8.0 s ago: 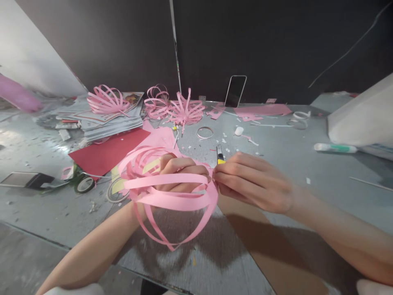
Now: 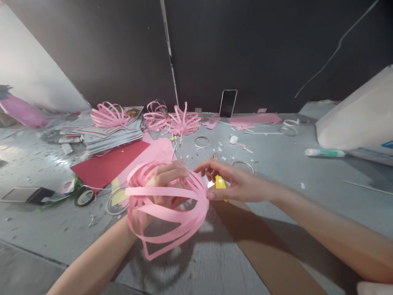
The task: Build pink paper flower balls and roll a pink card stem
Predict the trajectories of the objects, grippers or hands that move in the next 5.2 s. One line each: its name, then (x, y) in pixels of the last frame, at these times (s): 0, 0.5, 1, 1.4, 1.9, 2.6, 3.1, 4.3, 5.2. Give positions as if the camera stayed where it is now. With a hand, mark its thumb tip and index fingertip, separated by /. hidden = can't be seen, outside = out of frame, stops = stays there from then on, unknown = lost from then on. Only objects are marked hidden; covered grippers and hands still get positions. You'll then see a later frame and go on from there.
pink paper flower ball: (168, 203) (169, 200) (173, 192) (192, 175) (209, 168) (183, 190) (185, 196) (183, 206) (178, 191)
right hand: (207, 199)/(195, 175) (207, 201)/(208, 190) (210, 185)/(217, 183) (233, 139)/(237, 151) (239, 133)/(244, 144) (213, 171)/(219, 172) (210, 175)/(215, 180) (208, 176)/(215, 181) (215, 161)/(212, 161)

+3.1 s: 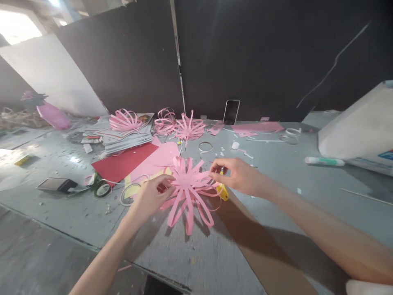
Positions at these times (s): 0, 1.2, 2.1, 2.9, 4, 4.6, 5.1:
pink paper flower ball: (188, 192) (185, 200) (182, 187) (196, 180) (191, 181) (195, 191) (183, 180)
left hand: (174, 187)/(175, 183) (163, 203)/(166, 200) (157, 178)/(157, 176) (181, 172)/(186, 166) (176, 172)/(178, 169) (178, 183)/(184, 183) (160, 166)/(162, 165)
right hand: (209, 174)/(214, 179) (209, 175)/(214, 181) (215, 163)/(212, 163) (214, 163)/(212, 166) (217, 161)/(211, 161) (220, 177)/(214, 176) (218, 180)/(215, 174)

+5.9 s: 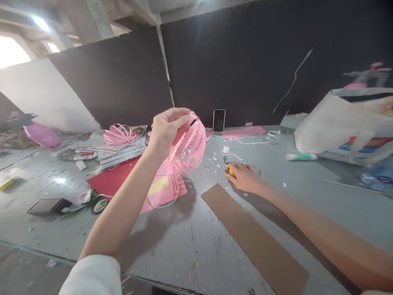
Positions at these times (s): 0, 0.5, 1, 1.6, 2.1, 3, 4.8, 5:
pink paper flower ball: (187, 144) (191, 148) (196, 157) (198, 160) (196, 158) (192, 153) (199, 155) (199, 156)
yellow utility knife: (232, 172) (237, 165) (236, 165) (236, 164) (236, 165) (232, 169) stops
left hand: (191, 117)/(190, 113) (182, 134)/(181, 132) (188, 144)/(189, 142) (186, 153)/(189, 150) (185, 149)/(187, 147) (186, 136)/(185, 134) (190, 143)/(191, 141) (189, 146)/(190, 143)
right hand: (229, 174)/(228, 173) (235, 167)/(232, 164) (235, 167)/(233, 163) (235, 167)/(233, 163) (235, 167)/(233, 164) (202, 158)/(200, 154) (214, 140)/(214, 151) (214, 143)/(218, 149)

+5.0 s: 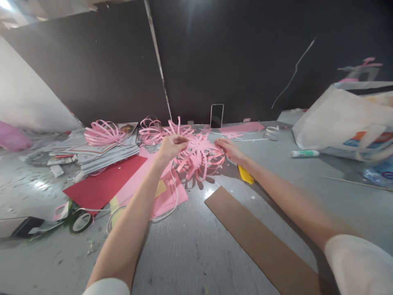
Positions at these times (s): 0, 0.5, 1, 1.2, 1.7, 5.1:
left hand: (188, 145)/(189, 142) (186, 148)/(188, 145) (187, 155)/(191, 152) (187, 159)/(192, 156) (187, 159)/(192, 156) unknown

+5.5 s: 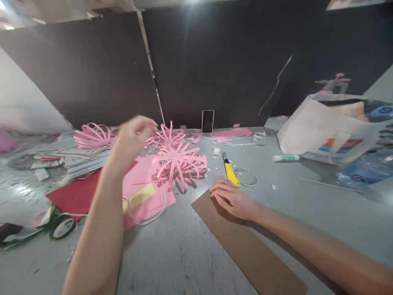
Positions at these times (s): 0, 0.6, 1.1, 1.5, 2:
left hand: (155, 137)/(158, 135) (174, 159)/(176, 149) (174, 157)/(171, 152) (173, 161)/(170, 152) (169, 167)/(167, 164)

